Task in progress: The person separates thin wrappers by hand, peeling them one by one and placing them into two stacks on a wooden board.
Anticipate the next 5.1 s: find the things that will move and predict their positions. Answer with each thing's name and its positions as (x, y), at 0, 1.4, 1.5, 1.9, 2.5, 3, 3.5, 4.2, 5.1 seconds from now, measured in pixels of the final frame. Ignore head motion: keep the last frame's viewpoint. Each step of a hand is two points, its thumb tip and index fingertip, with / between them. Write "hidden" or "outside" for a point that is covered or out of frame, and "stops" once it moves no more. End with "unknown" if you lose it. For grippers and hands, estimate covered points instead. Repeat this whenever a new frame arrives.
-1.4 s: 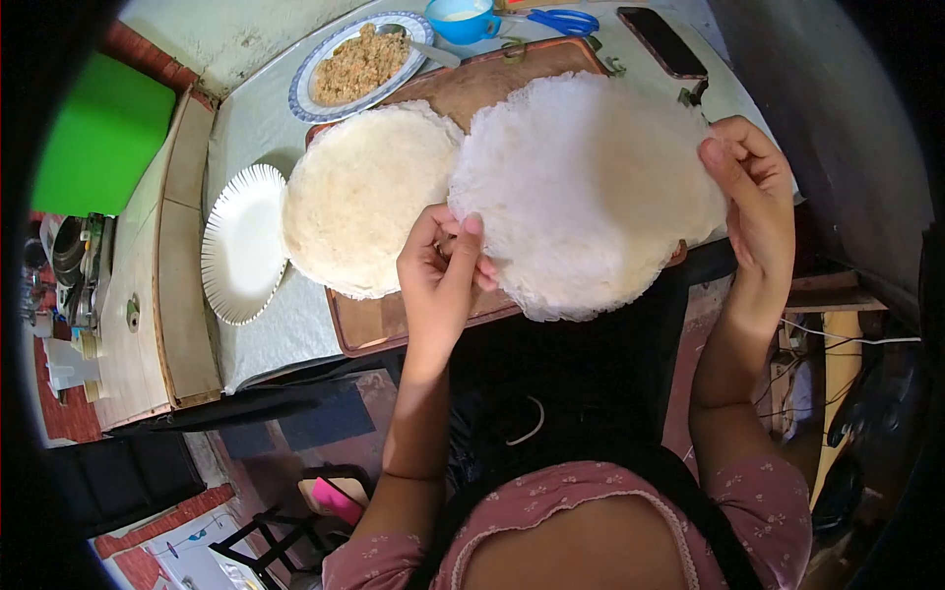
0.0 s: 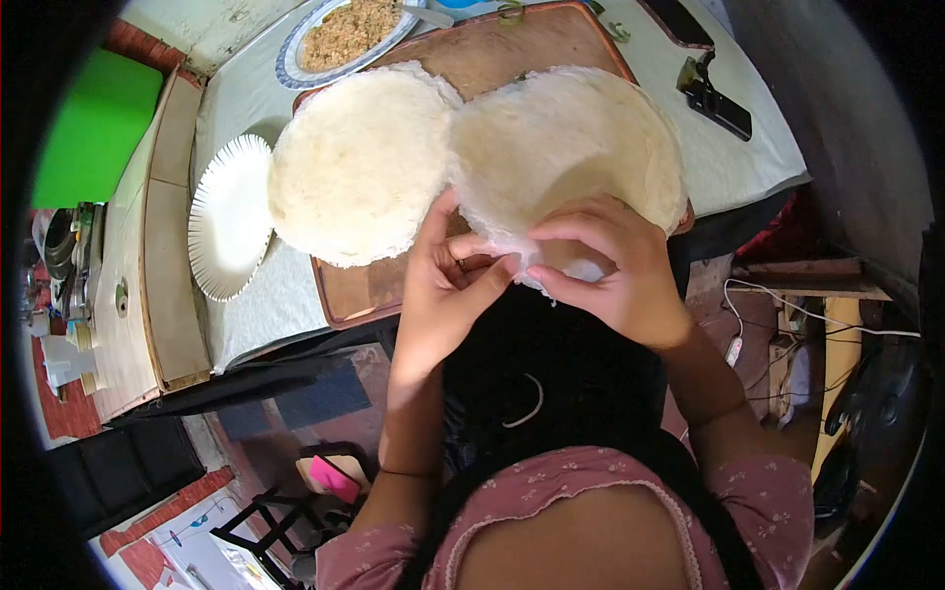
thin translucent round wrapper: (561, 170) (569, 167) (572, 166) (563, 168) (544, 167) (561, 185) (568, 213) (555, 198) (548, 217)
left hand: (509, 264)/(464, 180) (516, 247)/(435, 164) (509, 244)/(420, 162) (535, 243)/(445, 158) (559, 216)/(530, 171) (531, 190)/(559, 161) (527, 139)/(523, 133) (491, 122)/(501, 118) (501, 127)/(491, 125)
right hand: (539, 267)/(548, 237) (571, 230)/(574, 221) (570, 221)/(575, 214) (556, 205)/(557, 202) (586, 173)/(583, 160) (611, 221)/(598, 184) (553, 163)/(538, 145) (500, 161)/(514, 138) (483, 145)/(498, 154)

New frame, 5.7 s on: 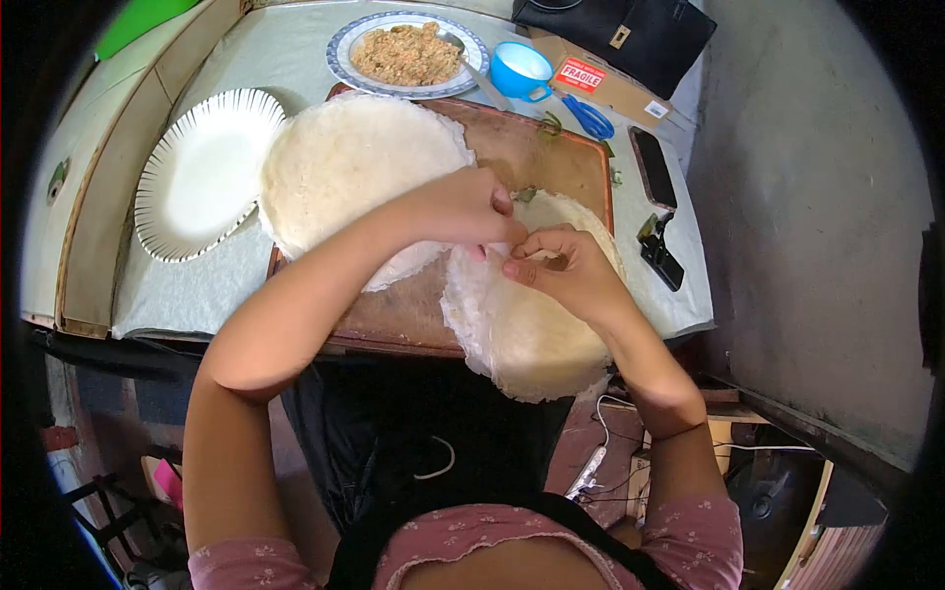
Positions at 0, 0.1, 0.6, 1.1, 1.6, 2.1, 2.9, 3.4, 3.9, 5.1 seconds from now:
thin translucent round wrapper: (532, 317) (533, 319) (524, 299) (524, 296) (523, 292) (528, 289) (534, 287) (538, 266) (540, 279) (559, 265)
left hand: (508, 240)/(490, 243) (507, 245)/(488, 249) (513, 209)/(509, 200) (498, 217)/(529, 174) (509, 220)/(523, 171) (516, 218)/(538, 164) (491, 248)/(520, 217) (497, 253)/(523, 220) (484, 262)/(519, 225) (502, 248)/(542, 220)
right hand: (502, 269)/(505, 265) (503, 269)/(504, 266) (527, 277)/(531, 265) (533, 292)/(523, 280) (522, 264)/(521, 247) (531, 292)/(533, 267) (553, 325)/(551, 314) (526, 294)/(519, 272) (562, 328)/(552, 315) (519, 320)/(505, 283)

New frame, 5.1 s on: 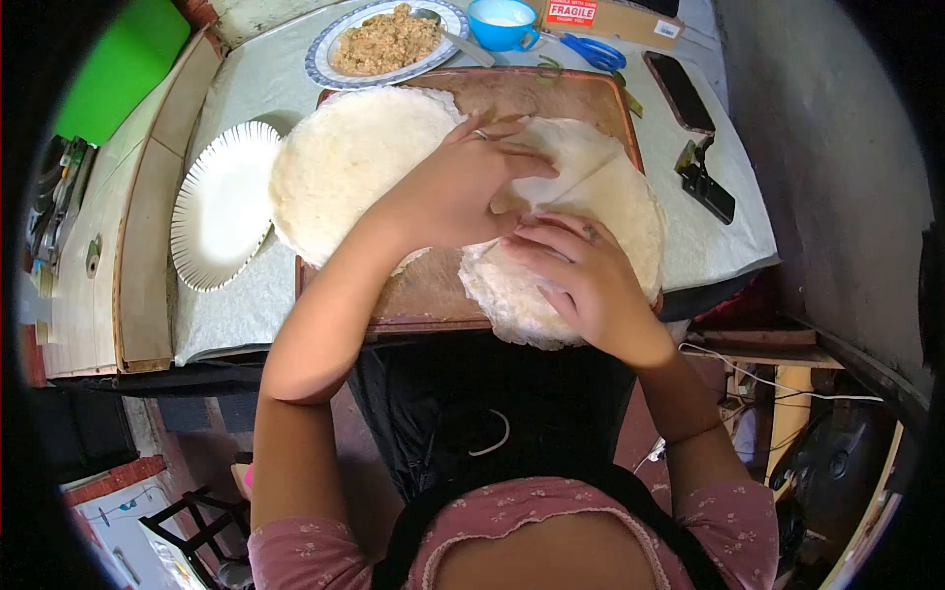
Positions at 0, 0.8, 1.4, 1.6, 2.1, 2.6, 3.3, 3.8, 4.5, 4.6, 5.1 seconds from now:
thin translucent round wrapper: (576, 214) (585, 225) (598, 231) (616, 241) (644, 286) (659, 329) (570, 217) (570, 240) (605, 214) (584, 214) (207, 53)
small stack of round wrappers: hidden (535, 287) (535, 287) (535, 287) (535, 287) (524, 243) (563, 233) (563, 244) (597, 216) (578, 217) (206, 52)
right hand: (542, 281)/(516, 245) (611, 312)/(583, 282) (653, 323)/(642, 308) (673, 340)/(666, 325) (738, 398)/(731, 386) (687, 253)/(672, 228) (622, 162)/(628, 121) (632, 238)/(664, 217) (706, 183)/(688, 147) (689, 178)/(667, 142) (593, 273)/(588, 227)

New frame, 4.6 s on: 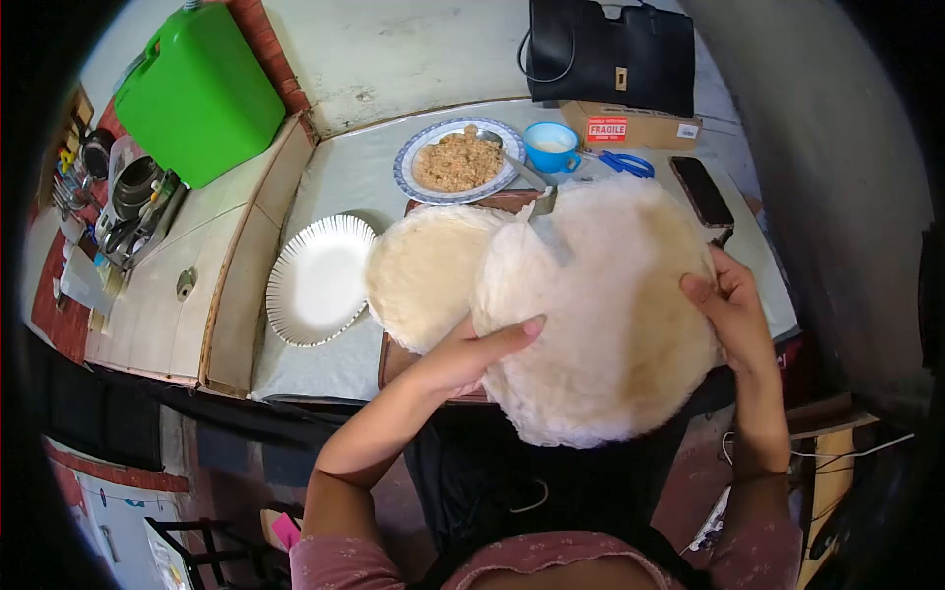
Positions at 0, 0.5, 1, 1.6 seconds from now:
thin translucent round wrapper: (598, 310) (310, 144) (369, 170) (373, 174)
small stack of round wrappers: (598, 313) (310, 144) (369, 170) (373, 174)
left hand: (538, 327)/(535, 278) (301, 167)/(291, 148) (355, 181)/(340, 165) (421, 260)/(410, 227)
right hand: (683, 275)/(668, 249) (619, 358)/(616, 321) (624, 352)/(616, 329) (624, 354)/(623, 337)

